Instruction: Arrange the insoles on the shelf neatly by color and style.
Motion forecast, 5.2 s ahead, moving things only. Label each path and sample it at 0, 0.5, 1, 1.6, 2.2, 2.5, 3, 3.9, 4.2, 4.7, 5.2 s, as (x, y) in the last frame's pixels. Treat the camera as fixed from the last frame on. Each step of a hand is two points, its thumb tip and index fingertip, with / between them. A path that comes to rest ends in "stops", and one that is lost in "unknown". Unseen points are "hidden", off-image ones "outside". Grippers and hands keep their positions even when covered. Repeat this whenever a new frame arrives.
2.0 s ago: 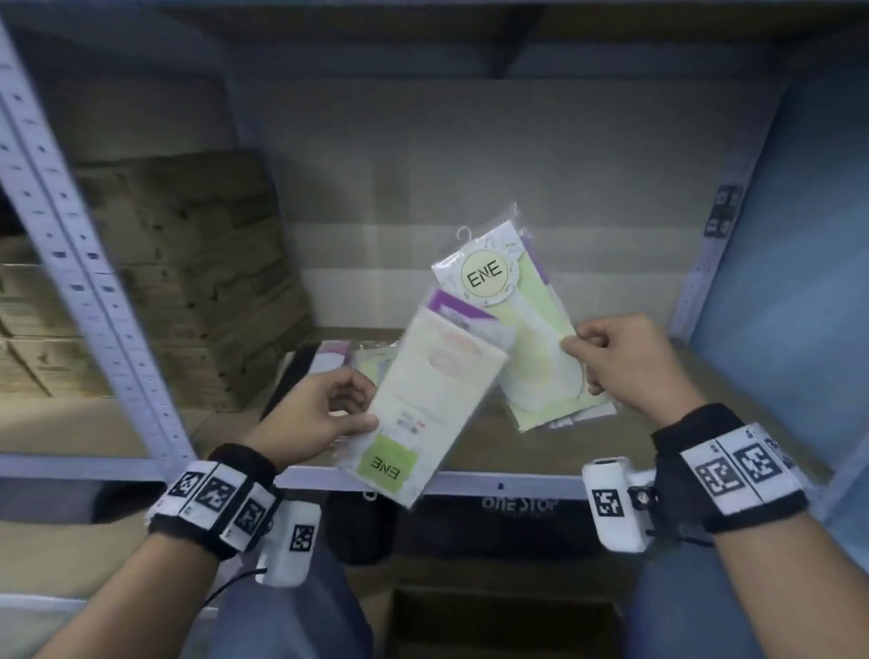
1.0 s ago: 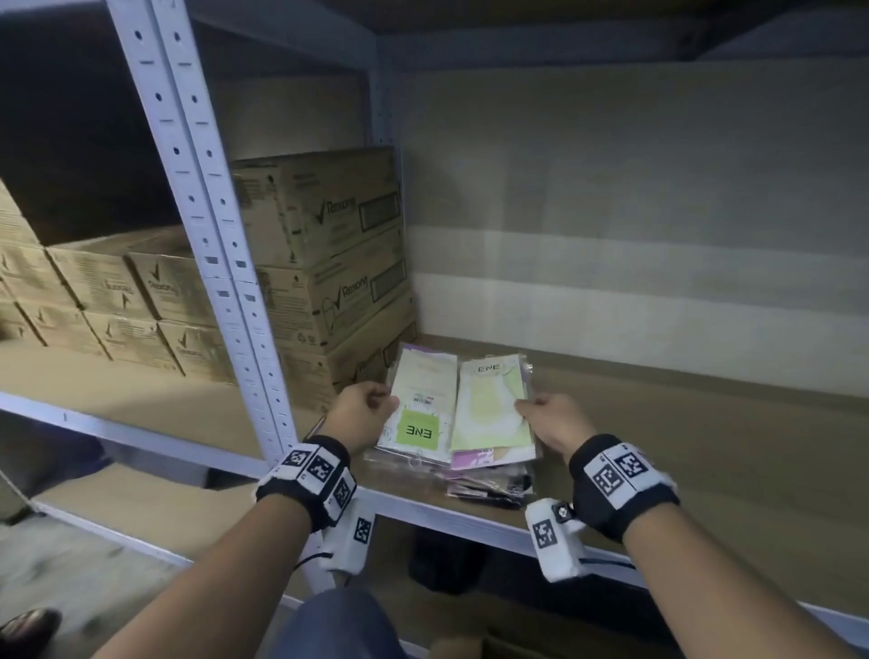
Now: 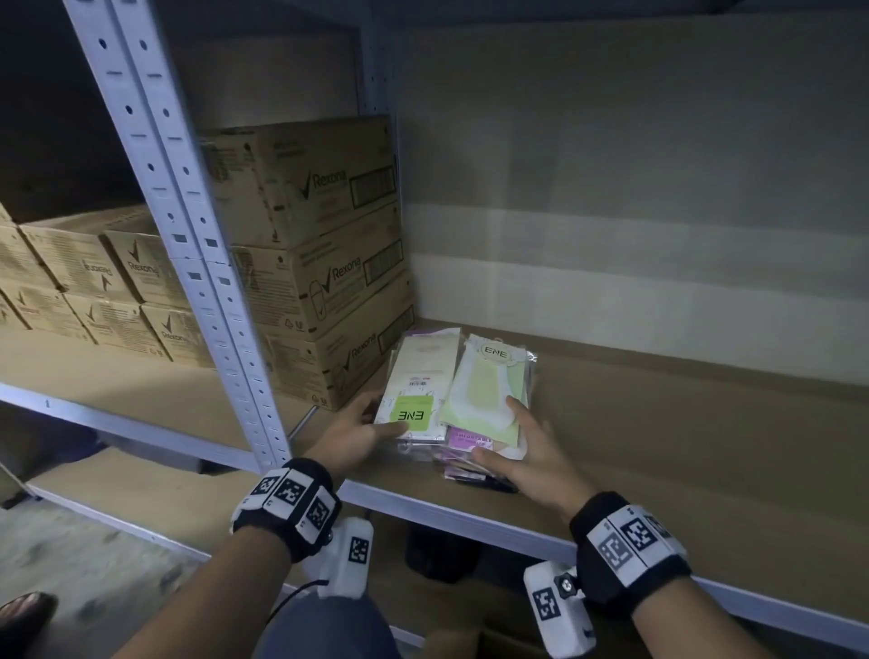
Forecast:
green packet with pink insole: (421, 385) (425, 360) (415, 363) (405, 344) (425, 367) (423, 369) (434, 361) (650, 380) (750, 402) outside outside
green packet with white insole: (486, 389) (487, 362) (498, 369) (512, 370) (512, 375) (512, 376) (538, 375) (812, 409) outside outside outside
purple packet with beige insole: (472, 439) (471, 408) (475, 375) stops
pile of packaged insoles: (455, 448) (458, 418) (465, 418) stops
left hand: (406, 427)/(393, 396) (413, 395)/(395, 369) (401, 389)/(379, 391) (395, 357)/(396, 339) (389, 389)/(372, 383) (392, 401)/(377, 408) (392, 384)/(397, 381) (614, 404)/(601, 396) (709, 427)/(690, 418) (830, 470)/(814, 460) (824, 475)/(808, 468)
right hand: (474, 449)/(507, 394) (471, 414)/(502, 369) (517, 390)/(525, 404) (538, 391)/(541, 393) (536, 402)/(543, 405) (536, 405)/(540, 404) (559, 397)/(561, 393) (838, 440)/(834, 435) outside outside outside

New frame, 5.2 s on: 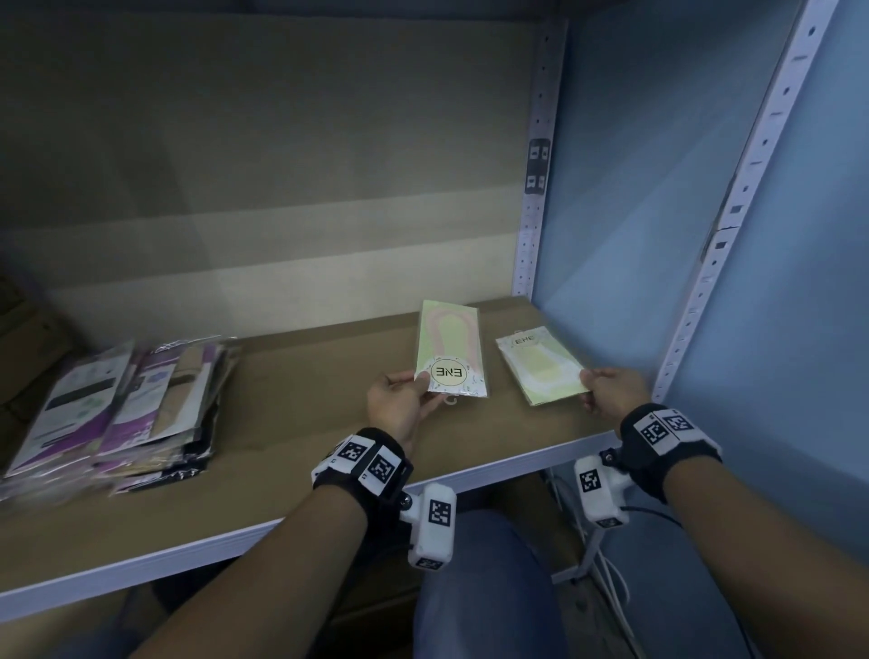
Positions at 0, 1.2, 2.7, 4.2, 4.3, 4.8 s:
green packet with pink insole: (451, 349) (430, 356) (399, 394) (422, 362) (433, 364) (472, 367)
green packet with white insole: (543, 364) (532, 350) (544, 352) stops
left hand: (427, 377)/(418, 376) (404, 385)/(395, 385) (329, 371)/(320, 357) (417, 384)/(411, 376) (434, 383)/(430, 376) (471, 407)/(468, 391)
right hand: (584, 374)/(580, 378) (547, 385)/(546, 378) (458, 377)/(450, 396) (465, 379)/(465, 369) (480, 377)/(477, 370) (517, 392)/(508, 390)

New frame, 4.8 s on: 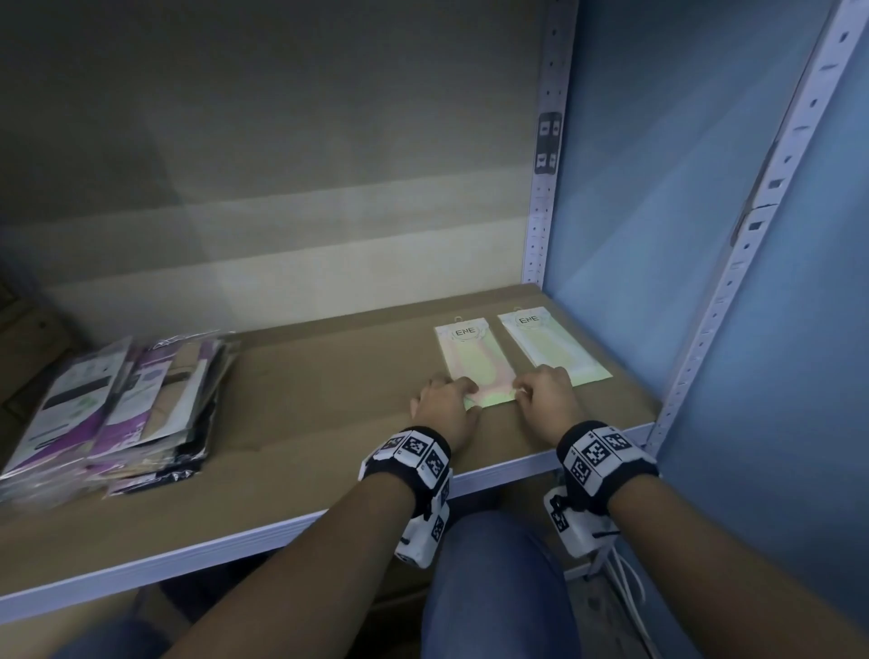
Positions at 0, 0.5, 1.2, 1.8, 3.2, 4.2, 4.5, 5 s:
green packet with pink insole: (477, 361) (477, 362) (485, 361) (509, 338) (544, 331) (558, 333) stops
purple packet with striped beige insole: (69, 408) (69, 408) (69, 408) (69, 408) (69, 408) (69, 408) (68, 405) (47, 393)
left hand: (475, 404)/(473, 387) (473, 404)/(473, 386) (446, 403)/(440, 390) (504, 385)/(492, 361) (449, 361)/(446, 338) (41, 451)/(22, 471) (35, 460)/(20, 479) outside
right hand: (525, 388)/(514, 386) (523, 391)/(510, 391) (504, 386)/(520, 392) (539, 363)/(548, 355) (516, 343)/(515, 329) (170, 402)/(196, 425) (166, 420)/(192, 428) (175, 397)/(177, 389)

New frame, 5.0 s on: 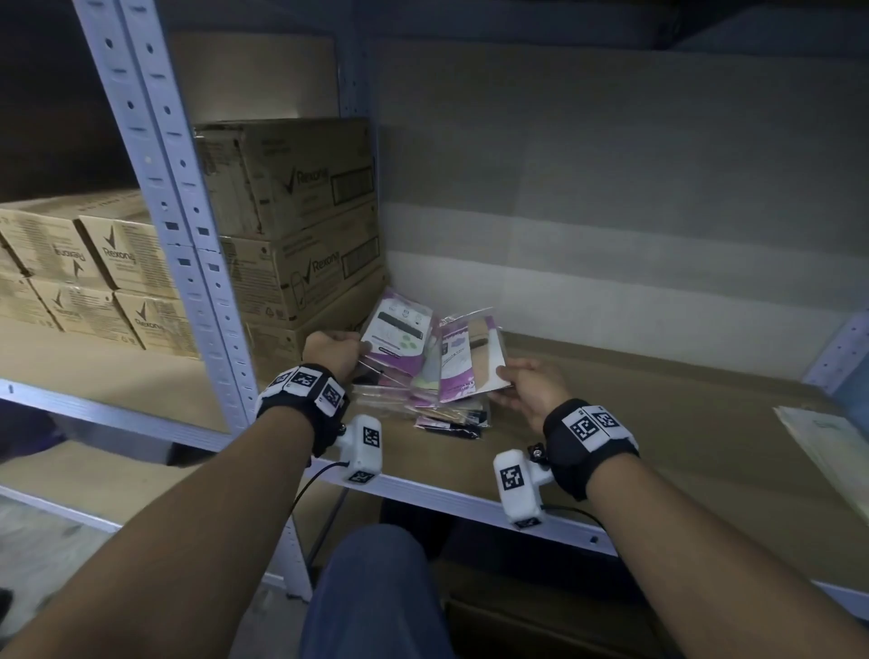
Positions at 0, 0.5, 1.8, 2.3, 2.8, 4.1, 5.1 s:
purple packet with striped beige insole: (398, 333) (461, 307) (656, 381) (630, 383) (639, 387) (651, 390) (659, 391)
purple packet with beige insole: (470, 355) (546, 336) (842, 444) (817, 458) (833, 471) outside outside
left hand: (370, 351)/(364, 345) (432, 344)/(427, 335) (628, 413)/(621, 402) (606, 412)/(598, 403) (617, 419)/(606, 409) (689, 397)/(666, 387) (657, 411)/(644, 411)
right hand: (497, 374)/(500, 368) (574, 372)/(579, 361) (841, 481)/(839, 465) (816, 497)/(808, 484) (823, 489)/(821, 469) (687, 439)/(673, 426) (693, 431)/(678, 420)

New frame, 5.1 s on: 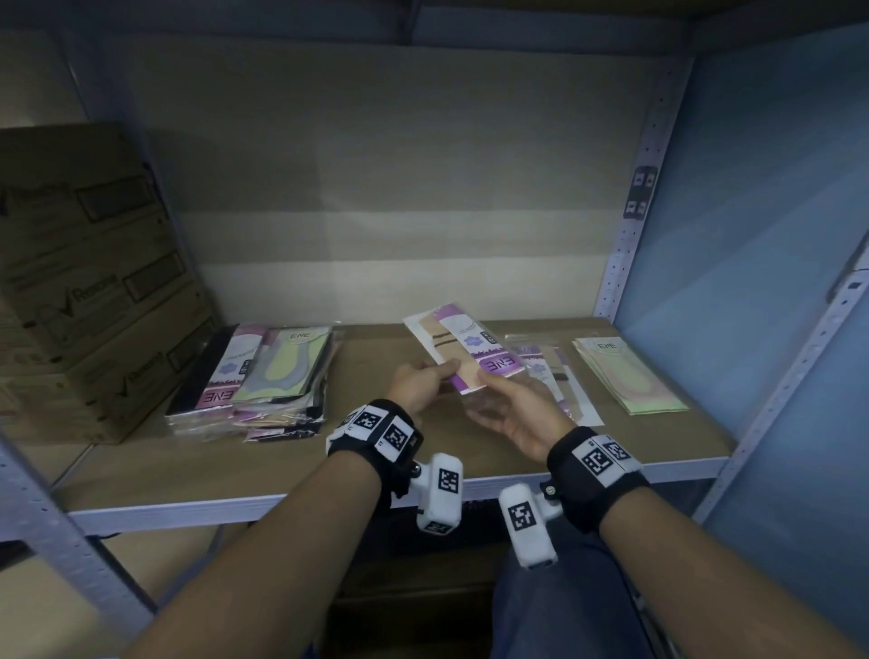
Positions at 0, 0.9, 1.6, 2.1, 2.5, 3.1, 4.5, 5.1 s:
purple packet with striped beige insole: (464, 348) (459, 400) (422, 340) (451, 352) (515, 352) (552, 379) stops
left hand: (458, 366)/(453, 369) (399, 350)/(396, 349) (391, 351)/(398, 354) (439, 375)/(430, 376) (504, 392)/(488, 378) (547, 412)/(536, 407) (330, 338)/(321, 331) (174, 393)/(160, 411)
right hand: (478, 374)/(473, 369) (531, 367)/(519, 375) (506, 355)/(508, 359) (493, 390)/(494, 378) (554, 390)/(555, 377) (600, 411)/(600, 408) (435, 373)/(435, 362) (290, 368)/(309, 380)

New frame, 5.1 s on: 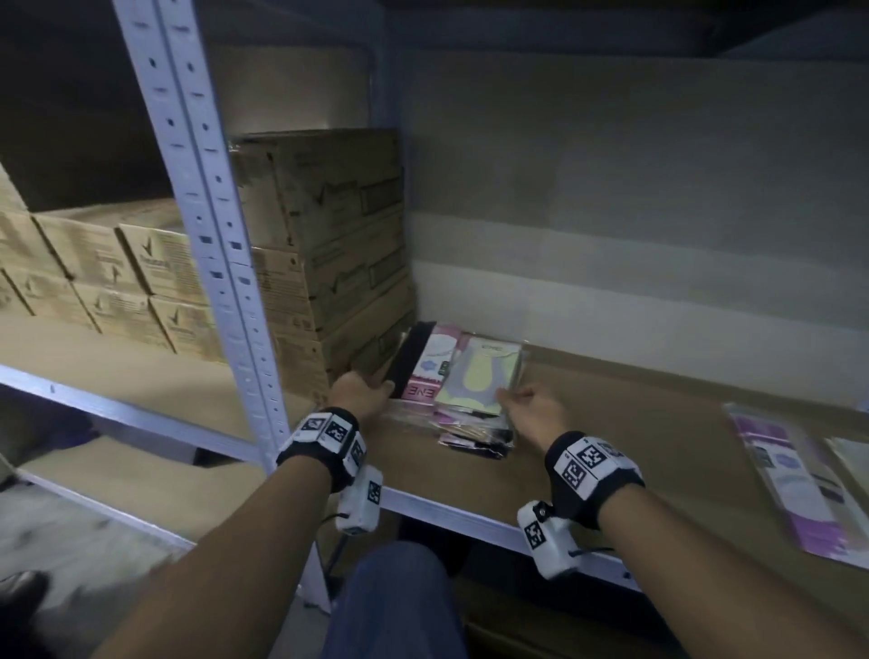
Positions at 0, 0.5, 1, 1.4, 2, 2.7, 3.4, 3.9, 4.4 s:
pink packet with black insole: (424, 363) (425, 364) (430, 349) (493, 348) (615, 380) (657, 401) (750, 445) (754, 458) (740, 461)
green packet with grey insole: (481, 375) (485, 378) (514, 366) (589, 370) (716, 407) (766, 431) outside outside outside
left hand: (392, 381)/(374, 392) (391, 384)/(383, 387) (400, 354)/(400, 353) (463, 371)/(459, 362) (585, 414)/(576, 398) (626, 434)/(620, 422) (719, 478)/(714, 466) (721, 489)/(717, 478) (708, 488)/(703, 476)
right hand: (500, 388)/(510, 402) (501, 398)/(506, 403) (540, 384)/(544, 375) (625, 401)/(632, 392) (766, 454)/(767, 440) (828, 486)/(825, 472) outside outside outside

